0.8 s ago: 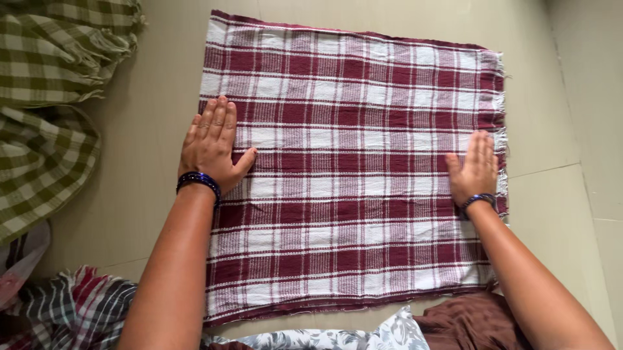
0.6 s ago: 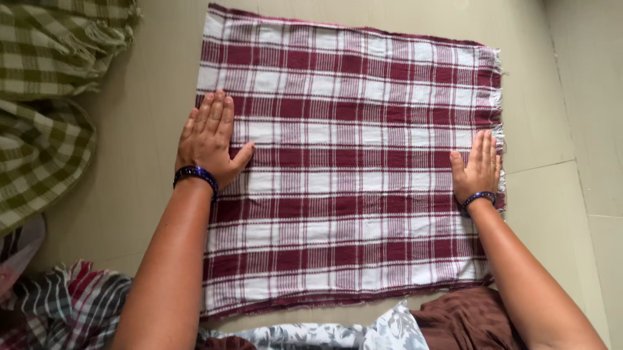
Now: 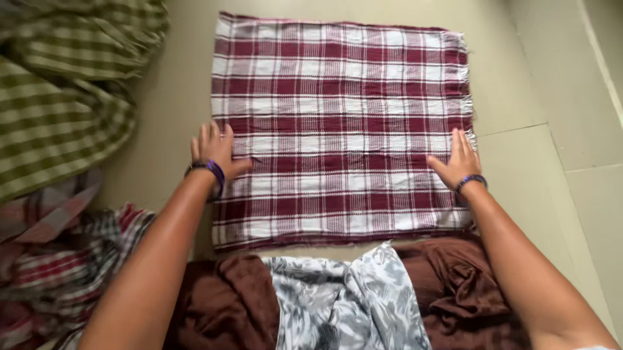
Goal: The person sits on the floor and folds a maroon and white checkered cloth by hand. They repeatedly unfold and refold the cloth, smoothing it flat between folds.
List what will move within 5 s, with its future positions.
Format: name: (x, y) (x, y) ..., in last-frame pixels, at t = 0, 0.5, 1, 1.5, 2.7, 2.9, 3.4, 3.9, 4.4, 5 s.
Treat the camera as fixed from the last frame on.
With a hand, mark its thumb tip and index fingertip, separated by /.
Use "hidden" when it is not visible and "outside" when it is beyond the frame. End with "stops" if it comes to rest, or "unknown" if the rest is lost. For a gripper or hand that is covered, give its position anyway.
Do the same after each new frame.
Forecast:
maroon and white checkered cloth: (341, 134) (348, 120) (356, 117) (355, 122) (298, 116) (302, 125) (302, 127) (306, 135) (305, 136) (306, 141)
left hand: (250, 162)/(227, 120) (234, 207)/(206, 174) (219, 184)/(211, 189) (240, 186)/(225, 174) (312, 151)/(319, 159) (333, 167)/(334, 173) (351, 193)/(346, 182) (356, 200)/(354, 163) (342, 187)/(339, 179) (356, 202)/(352, 199)
right hand: (432, 154)/(462, 127) (444, 185)/(473, 184) (446, 194)/(454, 198) (447, 190)/(460, 185) (322, 229)/(316, 207) (348, 205)/(344, 196) (348, 204)/(362, 173) (393, 181)/(397, 155) (422, 194)/(425, 171) (417, 193)/(415, 180)

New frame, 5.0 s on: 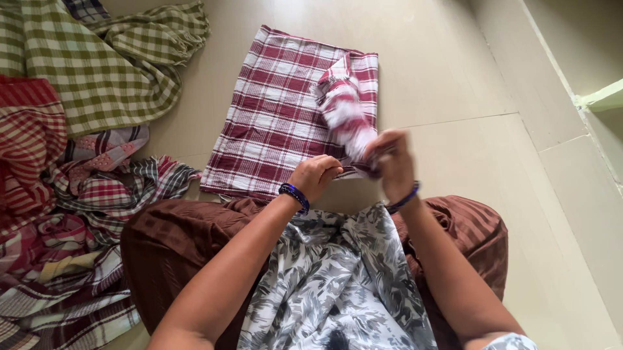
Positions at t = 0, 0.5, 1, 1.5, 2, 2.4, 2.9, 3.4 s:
maroon and white checkered cloth: (300, 115) (297, 117) (310, 115) (310, 114) (316, 109) (318, 106) stops
left hand: (341, 168)/(338, 168) (340, 170)/(337, 163) (332, 165)/(331, 163) (337, 173)/(339, 168) (323, 154)/(325, 150) (326, 159)/(330, 154) (308, 140)/(310, 130) (289, 126)/(292, 116)
right hand: (380, 145)/(379, 137) (349, 162)/(347, 156) (385, 144)/(388, 134) (344, 178)/(341, 164) (383, 144)/(385, 135) (343, 164)/(351, 135) (371, 141)/(370, 135) (378, 137)/(379, 131)

